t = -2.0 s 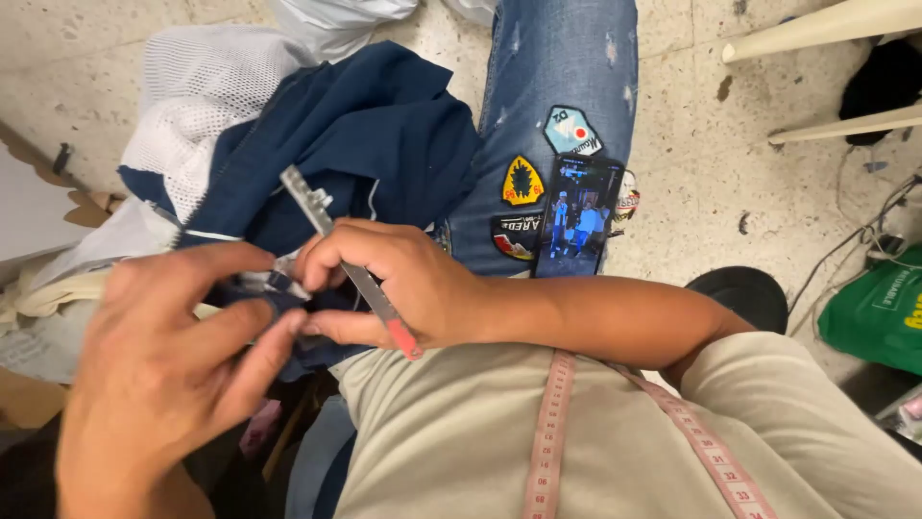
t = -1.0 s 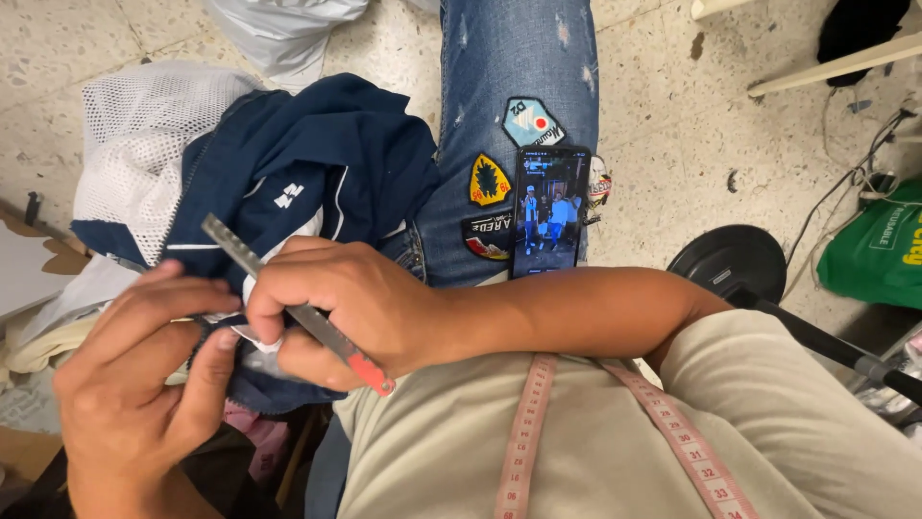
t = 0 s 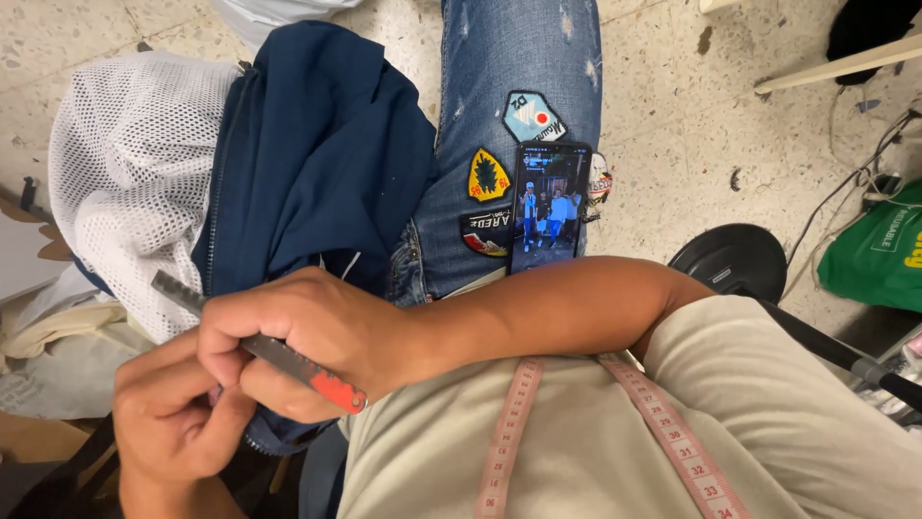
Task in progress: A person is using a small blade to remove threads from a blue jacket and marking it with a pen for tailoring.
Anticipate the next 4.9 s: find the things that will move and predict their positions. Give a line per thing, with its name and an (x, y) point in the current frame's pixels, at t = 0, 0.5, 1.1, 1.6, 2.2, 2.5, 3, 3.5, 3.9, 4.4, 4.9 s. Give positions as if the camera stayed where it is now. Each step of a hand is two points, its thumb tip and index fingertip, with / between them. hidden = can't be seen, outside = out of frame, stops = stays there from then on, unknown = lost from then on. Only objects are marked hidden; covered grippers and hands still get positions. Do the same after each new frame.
navy jacket with white mesh lining: (252, 187) (260, 177) (266, 162) (269, 161) (269, 159) (265, 159) (261, 162) (258, 164) (259, 158) (280, 153) (278, 150)
thin metal blade with red end: (259, 343) (275, 331) (285, 310) (296, 307) (294, 308) (294, 314) (290, 316) (286, 317) (272, 294) (274, 247) (253, 304)
left hand: (246, 368)/(218, 408) (253, 311)/(268, 324) (261, 310)/(265, 316) (260, 302)/(261, 313) (259, 303)/(259, 312) (264, 303)/(252, 320) (265, 293)/(261, 312) (262, 296)/(265, 311) (244, 283)/(254, 298) (188, 309)/(205, 330) (239, 348)/(262, 364)
right hand: (279, 361)/(248, 374) (264, 378)/(258, 350) (282, 355)/(269, 328) (297, 348)/(287, 320) (295, 352)/(286, 325) (296, 355)/(287, 328) (290, 359)/(282, 334) (286, 363)/(279, 334) (286, 322)/(261, 318) (257, 283)/(282, 280) (275, 347)/(278, 330)

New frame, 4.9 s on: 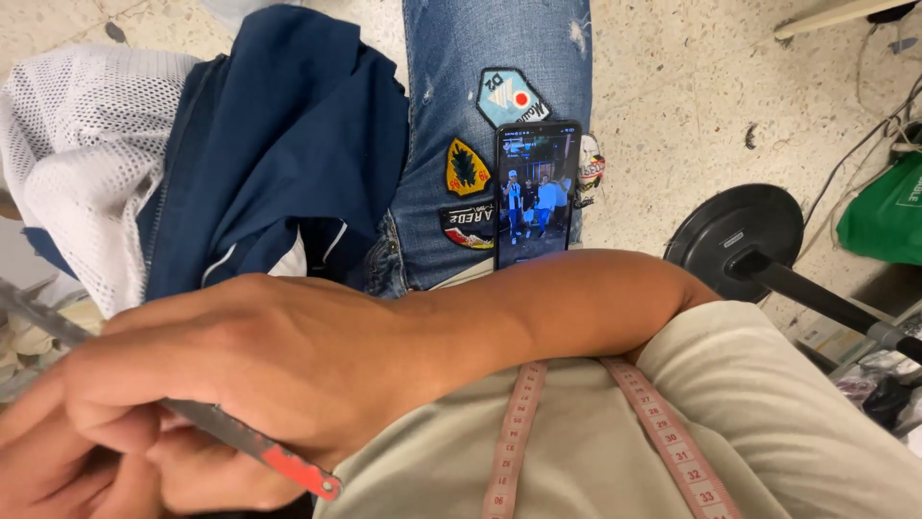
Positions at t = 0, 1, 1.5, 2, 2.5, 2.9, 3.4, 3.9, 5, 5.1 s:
navy jacket with white mesh lining: (209, 180) (191, 170) (162, 193) (170, 198) (148, 233) (140, 237) (140, 246) (150, 244) (145, 258) (142, 258)
thin metal blade with red end: (161, 391) (340, 312) (318, 370) (374, 333) (385, 337) (395, 343) (441, 352) (419, 353) (424, 366) (420, 372)
left hand: (201, 383)/(229, 397) (230, 325)/(247, 323) (189, 309)/(247, 319) (235, 310)/(265, 327) (251, 338)/(281, 355) (234, 364)/(263, 379) (232, 408)/(258, 408) (235, 418)/(255, 418) (244, 482)/(259, 451) (230, 485)/(243, 453)
right hand: (199, 427)/(185, 427) (310, 348)/(187, 283) (292, 386)/(210, 358) (313, 328)/(313, 301) (348, 329)/(359, 329) (364, 339)/(378, 343) (408, 345)/(416, 344) (384, 346)/(399, 349) (391, 373)/(398, 361) (379, 378)/(389, 372)

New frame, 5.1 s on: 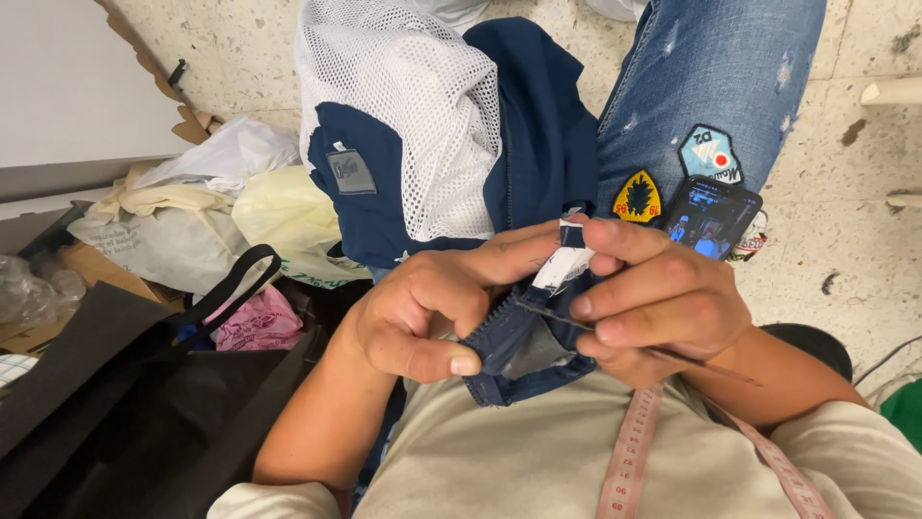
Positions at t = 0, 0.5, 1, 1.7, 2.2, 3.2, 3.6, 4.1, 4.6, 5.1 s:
navy jacket with white mesh lining: (461, 166) (461, 171) (488, 158) (506, 150) (525, 149) (473, 168) (469, 171) (468, 169) (463, 174) (458, 176)
thin metal blade with red end: (637, 342) (631, 343) (578, 265) (569, 294) (614, 273) (674, 359) (674, 363) (693, 362) (705, 366) (664, 353)
left hand: (466, 366)/(451, 350) (458, 379)/(457, 370) (430, 262)/(406, 276) (475, 263)/(433, 279) (523, 344)/(506, 342) (563, 314)/(557, 329) (556, 328)/(576, 332) (543, 339)/(546, 351) (536, 377)/(510, 367) (524, 380)/(493, 366)
right hand: (588, 335)/(608, 332) (577, 334)/(596, 328) (508, 261)/(558, 258) (506, 284)/(548, 287) (514, 271)/(563, 234) (596, 317)/(642, 335) (596, 319)/(628, 334) (609, 323)/(650, 331) (629, 341)/(664, 346) (594, 326)/(640, 336)

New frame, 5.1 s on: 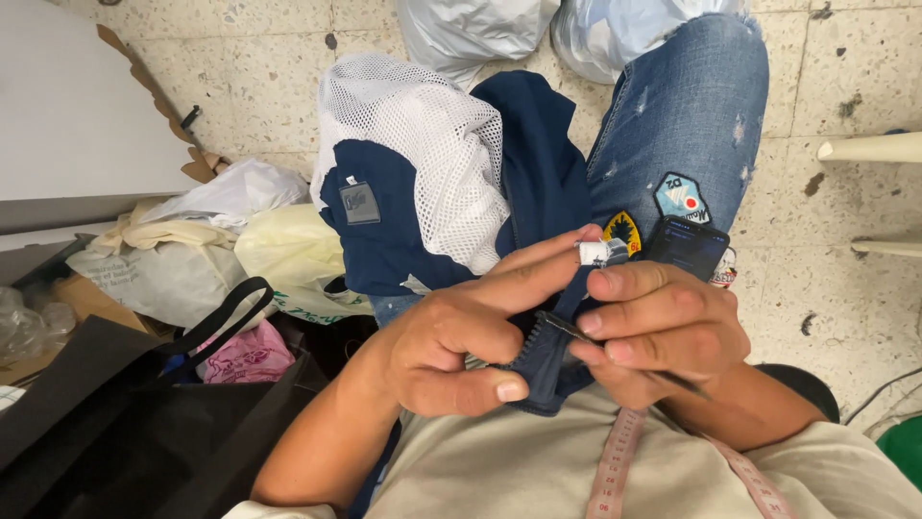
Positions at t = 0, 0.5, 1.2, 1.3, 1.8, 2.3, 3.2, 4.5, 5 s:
navy jacket with white mesh lining: (461, 209) (455, 226) (501, 259) (501, 275) (316, 182) (368, 201) (318, 230) (347, 255) (344, 256)
thin metal blade with red end: (641, 363) (655, 252) (905, 376) outside (618, 251) (537, 265) (535, 201) (675, 379) (669, 378)
left hand: (519, 383)/(490, 377) (518, 320)/(492, 307) (411, 135)/(456, 96) (294, 199)/(348, 141) (310, 247)/(332, 229) (477, 259)/(483, 242) (367, 312)/(405, 323) (461, 390)/(483, 394) (475, 402)/(475, 397)
right hand: (579, 342)/(620, 348) (542, 258)/(612, 221) (735, 318)/(804, 313) (903, 345)/outside (517, 227)/(548, 229) (468, 256)/(497, 246) (439, 196)/(495, 155) (610, 339)/(637, 353) (604, 333)/(633, 350)

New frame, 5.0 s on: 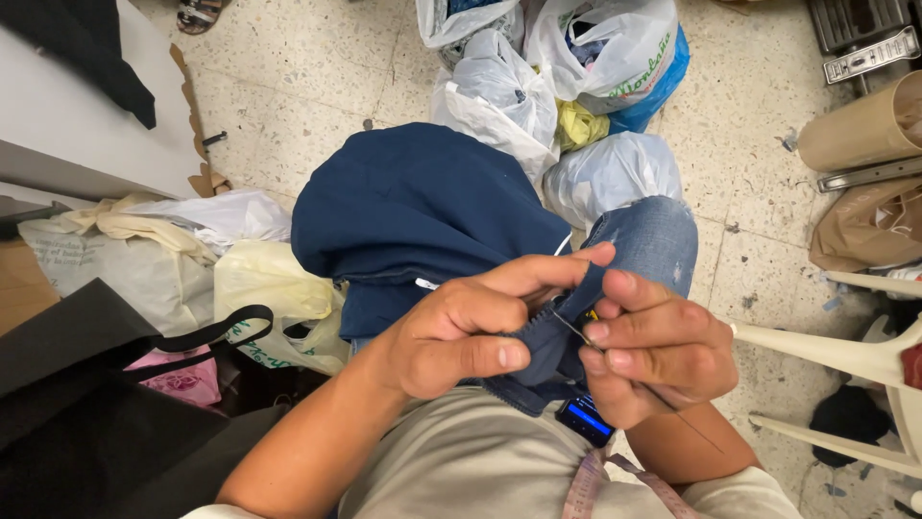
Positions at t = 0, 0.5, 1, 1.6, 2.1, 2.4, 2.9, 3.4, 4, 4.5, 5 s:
thin metal blade with red end: (638, 382) (637, 383) (711, 328) (588, 362) (579, 333) (557, 342) (566, 342) (575, 308) (647, 306) (610, 361) (611, 360)
left hand: (522, 354)/(503, 372) (499, 382)/(468, 377) (498, 356)/(461, 343) (506, 313)/(491, 324) (453, 264)/(440, 269) (432, 242)/(424, 238) (440, 249)/(444, 248) (426, 246)/(413, 278) (486, 271)/(497, 290) (509, 285)/(521, 312) (515, 300)/(508, 334)
right hand: (597, 349)/(617, 359) (597, 357)/(615, 367) (690, 340)/(690, 302) (503, 339)/(558, 363) (500, 314)/(544, 316) (488, 318)/(527, 325) (498, 316)/(528, 330) (503, 279)/(541, 294) (604, 288)/(573, 260) (566, 327)/(590, 325) (570, 336)/(590, 334)

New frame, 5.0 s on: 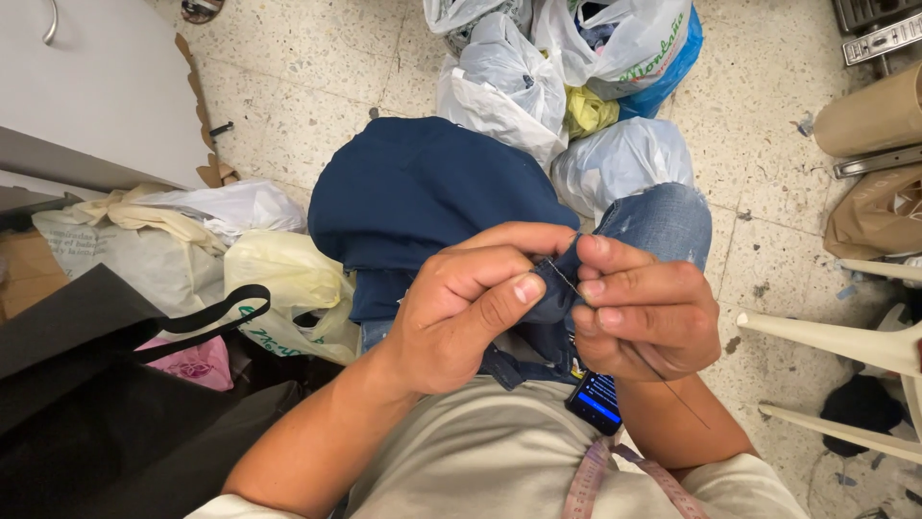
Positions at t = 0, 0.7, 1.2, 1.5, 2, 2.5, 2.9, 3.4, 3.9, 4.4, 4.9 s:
navy jacket with white mesh lining: (439, 234) (450, 234) (452, 235) (451, 235) (462, 236) (466, 243) (472, 250) (480, 239) (492, 223) (489, 228) (471, 235)
thin metal blade with red end: (628, 343) (652, 362) (646, 356) (643, 370) (676, 373) (619, 303) (603, 321) (617, 263) (649, 385) (661, 347) (683, 343)
left hand: (532, 282)/(523, 317) (530, 316)/(516, 344) (525, 349)/(505, 360) (513, 361)/(490, 365) (502, 368)/(480, 363) (497, 328)/(480, 329) (503, 260)/(478, 258) (517, 272)/(491, 305) (576, 270)/(589, 285) (614, 291)/(574, 327) (608, 297)/(568, 329)
right hand: (586, 319)/(606, 317) (600, 338)/(622, 331) (600, 335)/(623, 340) (592, 353)/(620, 354) (655, 375)/(657, 353) (540, 278)/(599, 287) (517, 289)/(569, 300) (543, 240)/(584, 249) (627, 395)/(619, 375) (628, 337)/(664, 343) (651, 326)/(678, 332)

